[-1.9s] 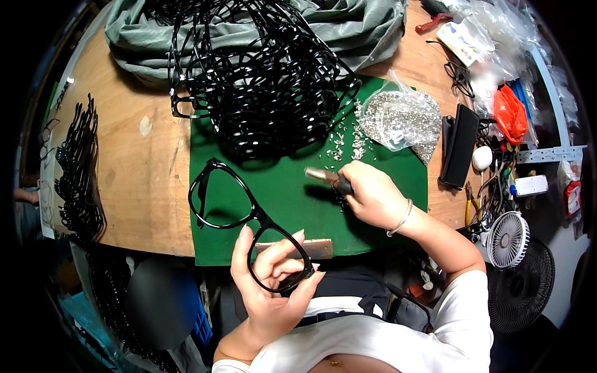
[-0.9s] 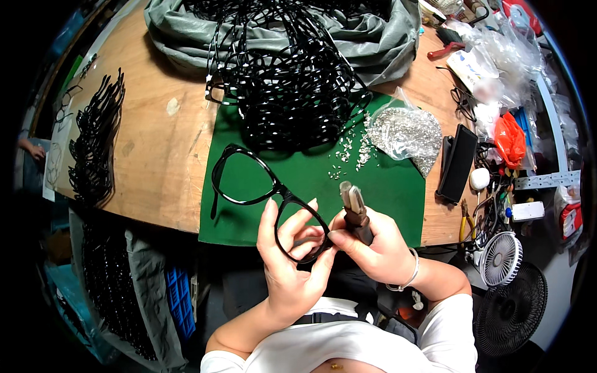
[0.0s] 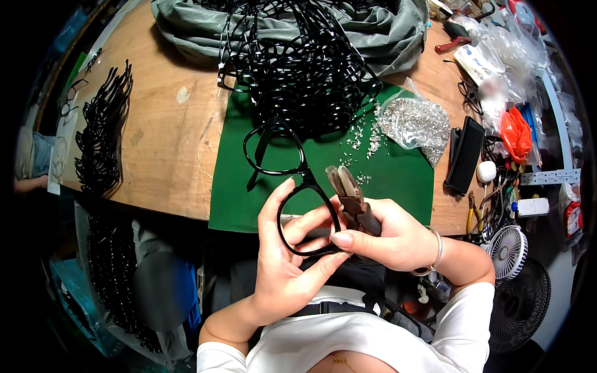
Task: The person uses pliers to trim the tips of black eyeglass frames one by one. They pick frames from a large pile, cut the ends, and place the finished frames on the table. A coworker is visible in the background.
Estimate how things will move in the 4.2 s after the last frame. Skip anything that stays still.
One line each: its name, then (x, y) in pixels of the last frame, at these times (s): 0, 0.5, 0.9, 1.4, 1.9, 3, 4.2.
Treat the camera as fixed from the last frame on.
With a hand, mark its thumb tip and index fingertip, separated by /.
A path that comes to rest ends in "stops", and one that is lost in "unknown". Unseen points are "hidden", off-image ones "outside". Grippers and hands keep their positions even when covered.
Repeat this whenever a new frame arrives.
metal pliers with dark handles: (353, 202) (349, 254) (346, 247) (367, 212) (358, 168) (361, 188) (374, 178)
black eyeglass frame: (305, 173) (295, 176) (300, 172) (272, 201) (327, 216) (341, 231) (347, 264)
left hand: (343, 255)/(287, 183) (326, 263)/(275, 183) (337, 254)/(280, 179) (308, 256)/(261, 201) (333, 233)/(334, 212) (342, 244)/(340, 208) (349, 265)/(345, 220)
right hand: (340, 237)/(331, 235) (352, 276)/(349, 262) (347, 267)/(358, 257) (366, 226)/(366, 213) (359, 182)/(362, 170) (338, 203)/(339, 212) (355, 212)/(348, 210)

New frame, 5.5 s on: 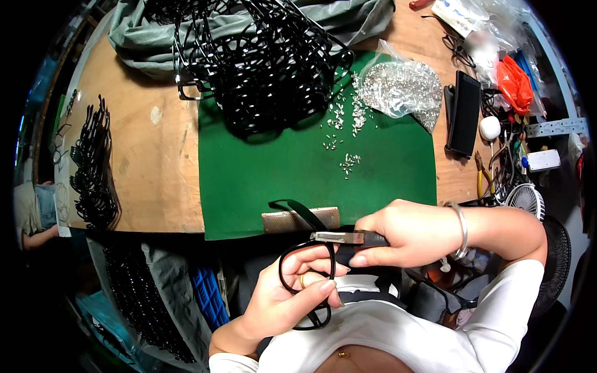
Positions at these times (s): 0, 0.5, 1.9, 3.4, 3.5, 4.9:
metal pliers with dark handles: (356, 239) (369, 178) (368, 181) (353, 184) (351, 184) (359, 162)
black eyeglass frame: (327, 282) (206, 197) (171, 199) stops
black eyeglass frame: hidden hidden (191, 171) (286, 166) (284, 166) (277, 204)
left hand: (324, 285)/(327, 246) (221, 219)/(217, 195) (147, 228)/(175, 204) (342, 240)/(263, 180) (342, 242)/(263, 180) (312, 260)/(258, 210)
right hand: (359, 262)/(370, 247) (360, 198)/(362, 189) (376, 192)/(372, 176) (334, 227)/(332, 221) (332, 228)/(331, 222) (365, 178)/(368, 169)

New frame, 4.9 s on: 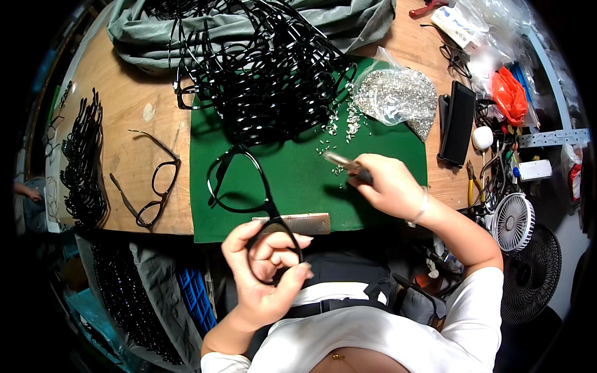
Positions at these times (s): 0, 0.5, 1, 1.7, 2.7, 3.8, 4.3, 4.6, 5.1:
metal pliers with dark handles: (353, 168) (333, 167) (352, 171) (323, 171) (337, 179) (360, 238) (359, 195) (342, 192) (338, 214)
black eyeglass frame: (271, 209) (310, 259) (313, 260) (323, 257) (330, 273) (325, 286) (218, 224) (158, 198) (161, 198)
left hand: (304, 266)/(251, 214) (311, 254)/(315, 249) (315, 253)/(305, 220) (325, 252)/(311, 214) (334, 274)/(319, 223) (324, 287)/(325, 245) (236, 215)/(227, 185) (165, 184)/(157, 183) (221, 50)/(211, 37)
right hand: (358, 184)/(361, 176) (346, 178)/(345, 167) (360, 183)/(362, 174) (340, 173)/(340, 167) (326, 215)/(327, 227) (364, 262)/(372, 256) (349, 212)/(348, 203) (336, 210)/(338, 198) (339, 225)/(337, 211)

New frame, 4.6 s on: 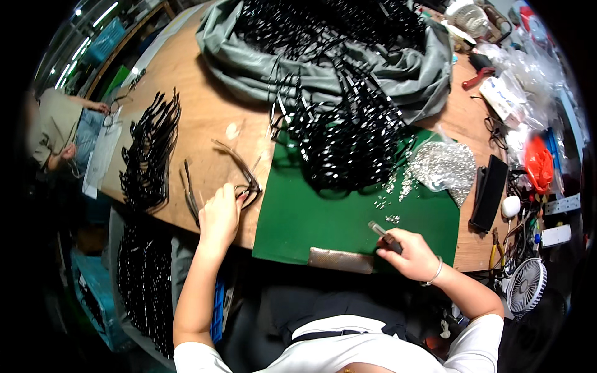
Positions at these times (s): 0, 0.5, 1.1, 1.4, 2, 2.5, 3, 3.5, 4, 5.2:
metal pliers with dark handles: (388, 239) (381, 256) (382, 155) (391, 190) (400, 212) (392, 217) (394, 219) (399, 224) (397, 230) (393, 268)
black eyeglass frame: (234, 205) (239, 207) (246, 208) stops
black eyeglass frame: hidden hidden (298, 121) (294, 107) (331, 210) (319, 219) (327, 216) (342, 211) (356, 211) (357, 214)
left hand: (239, 196)/(231, 192) (323, 103)/(314, 88) (325, 103)/(315, 115) (307, 75)/(304, 79) (348, 270)/(304, 218) (353, 281)/(299, 225) (357, 276)/(311, 222) (370, 270)/(332, 218) (377, 269)/(345, 220) (367, 280)/(339, 216)
right hand: (381, 252)/(383, 244) (380, 266)/(380, 254) (366, 171)/(372, 177) (392, 203)/(393, 192) (404, 227)/(407, 220) (399, 231)/(398, 221) (400, 231)/(401, 220) (392, 238)/(396, 228) (382, 256)/(381, 256) (390, 288)/(386, 265)

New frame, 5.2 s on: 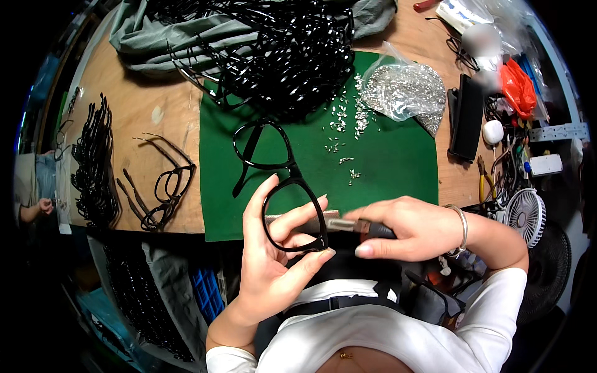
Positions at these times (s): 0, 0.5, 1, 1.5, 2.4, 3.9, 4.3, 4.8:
metal pliers with dark handles: (362, 227) (360, 179) (361, 181) (355, 174) (358, 245) (359, 203) (351, 214) (356, 188)
black eyeglass frame: (293, 171) (311, 210) (329, 257) (343, 258) (333, 289) hidden hidden (184, 195)
black eyeglass frame: hidden hidden hidden hidden hidden hidden (189, 36) (263, 192)
left hand: (327, 251)/(272, 179) (328, 256)/(291, 213) (328, 249)/(325, 235) (345, 260)/(329, 215) (329, 287)/(333, 254) (234, 54)/(226, 38) (147, 12)/(167, 10) (313, 258)/(227, 206)
right hand: (361, 254)/(353, 222) (371, 197)/(368, 180) (361, 197)/(362, 186) (333, 209)/(336, 212) (357, 263)/(373, 249) (353, 222)/(354, 210) (368, 219)/(357, 195) (365, 198)/(365, 187)

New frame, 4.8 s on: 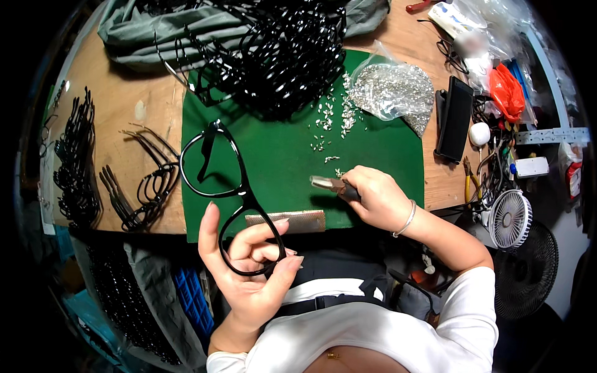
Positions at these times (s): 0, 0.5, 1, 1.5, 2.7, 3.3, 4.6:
metal pliers with dark handles: (340, 187) (368, 194) (349, 195) (356, 246) (349, 191) (330, 173) (339, 178)
black eyeglass frame: (245, 192) (268, 171) (302, 170) (286, 175) (269, 213) (311, 254) (324, 278)
left hand: (297, 260)/(207, 207) (322, 239)/(252, 187) (337, 245)/(279, 183) (323, 263)/(257, 183) (303, 270)/(252, 217) (313, 247)/(313, 239) (329, 275)/(315, 224)
right hand: (349, 198)/(349, 187) (344, 221)/(347, 210) (333, 237)/(328, 228) (354, 274)/(347, 259) (355, 203)/(355, 178) (343, 186)/(347, 175) (320, 219)/(323, 219)

